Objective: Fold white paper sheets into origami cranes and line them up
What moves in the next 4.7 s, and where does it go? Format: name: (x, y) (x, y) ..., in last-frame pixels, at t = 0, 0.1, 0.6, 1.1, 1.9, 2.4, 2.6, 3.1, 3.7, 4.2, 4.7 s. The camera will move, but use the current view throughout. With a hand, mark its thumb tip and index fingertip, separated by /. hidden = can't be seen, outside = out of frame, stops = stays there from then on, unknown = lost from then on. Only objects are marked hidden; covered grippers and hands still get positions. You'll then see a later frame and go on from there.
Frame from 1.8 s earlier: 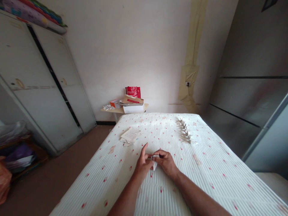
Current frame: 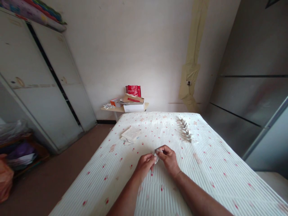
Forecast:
folded white origami paper: (156, 157) (156, 155) (162, 151) (153, 154) (153, 154) (154, 155) (154, 156) (153, 157) (154, 161) stops
left hand: (156, 157)/(156, 163) (157, 158)/(157, 164) (156, 159)/(157, 163) (154, 160)/(152, 150) (154, 158)/(153, 158) (154, 160)/(152, 157) (152, 158)/(152, 157) (151, 157)/(150, 158) (152, 161)/(150, 157) (149, 163)/(155, 161) (151, 163)/(155, 162)
right hand: (157, 151)/(159, 154) (156, 152)/(158, 155) (162, 146)/(163, 149) (155, 155)/(154, 151) (158, 154)/(153, 150) (158, 155)/(154, 153) (158, 155)/(153, 154) (157, 152)/(155, 156) (154, 156)/(156, 153) (160, 158)/(156, 159) (158, 157)/(158, 156)

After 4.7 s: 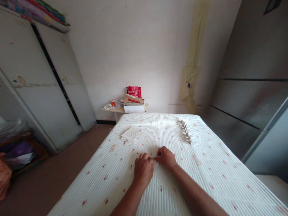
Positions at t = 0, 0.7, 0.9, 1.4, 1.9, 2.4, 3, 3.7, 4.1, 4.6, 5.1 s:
left hand: (151, 164)/(155, 163) (152, 165)/(159, 163) (153, 166)/(161, 166) (150, 170)/(161, 166) (149, 169)/(159, 169) (150, 169)/(160, 168) (149, 168)/(158, 167) (147, 161)/(154, 160) (153, 163)/(160, 157) stops
right hand: (158, 157)/(158, 157) (165, 156)/(163, 155) (164, 156)/(163, 155) (162, 159)/(161, 156) (165, 160)/(162, 158) (161, 155)/(160, 156) (169, 151)/(166, 151) (161, 161)/(157, 161) (162, 161)/(157, 162) (162, 163)/(158, 166) (165, 168)/(160, 169)

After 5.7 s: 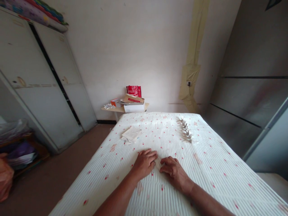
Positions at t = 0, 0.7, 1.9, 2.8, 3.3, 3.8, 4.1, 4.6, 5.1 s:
left hand: (154, 163)/(159, 157) (151, 166)/(159, 156) (151, 159)/(154, 156) (154, 163)/(155, 162) (152, 163)/(155, 165) (153, 168)/(157, 170) (155, 168)/(156, 172) (157, 165)/(157, 165) (155, 166)/(158, 162)
right hand: (165, 170)/(160, 173) (168, 168)/(160, 162) (162, 161)/(159, 161) (161, 161)/(159, 162) (164, 158)/(159, 156) (164, 157)/(161, 155) (165, 159)/(161, 157) (169, 163)/(162, 158) (168, 161)/(162, 158)

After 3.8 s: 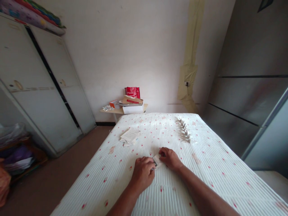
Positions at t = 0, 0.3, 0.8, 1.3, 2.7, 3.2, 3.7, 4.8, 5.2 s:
left hand: (152, 169)/(156, 171) (154, 169)/(155, 173) (156, 166)/(157, 165) (154, 167)/(158, 163) (153, 167)/(157, 162) (153, 167)/(158, 163) (154, 167)/(157, 163) (156, 165)/(157, 161) (154, 166)/(154, 159)
right hand: (163, 158)/(160, 156) (164, 159)/(160, 158) (168, 163)/(161, 159) (167, 161)/(161, 159) (166, 160)/(162, 161) (165, 161)/(163, 162) (167, 161)/(163, 162) (163, 160)/(162, 160) (157, 161)/(154, 151)

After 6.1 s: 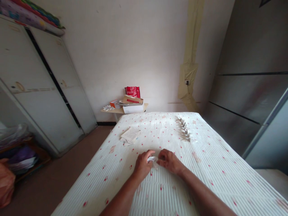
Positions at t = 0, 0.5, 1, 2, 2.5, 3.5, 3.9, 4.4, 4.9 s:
left hand: (149, 162)/(155, 153) (152, 159)/(155, 160) (151, 159)/(152, 163) (149, 157)/(151, 158) (148, 158)/(152, 158) (149, 156)/(152, 159) (149, 156)/(151, 158) (149, 164)/(153, 156) (149, 164)/(152, 154)
right hand: (159, 162)/(159, 161) (159, 160)/(159, 162) (158, 162)/(159, 165) (155, 157)/(152, 159) (156, 159)/(153, 160) (152, 157)/(153, 161) (155, 161)/(154, 162) stops

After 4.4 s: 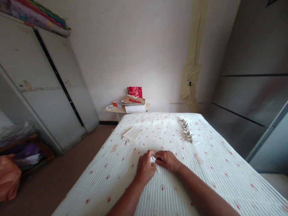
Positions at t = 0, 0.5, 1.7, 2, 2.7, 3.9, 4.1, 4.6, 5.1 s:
left hand: (150, 164)/(154, 156) (150, 164)/(154, 154) (148, 162)/(149, 163) (149, 163)/(148, 163) (147, 163)/(148, 164) (148, 163)/(152, 164) (149, 163)/(152, 164) (151, 159)/(152, 159) (152, 158)/(152, 160)

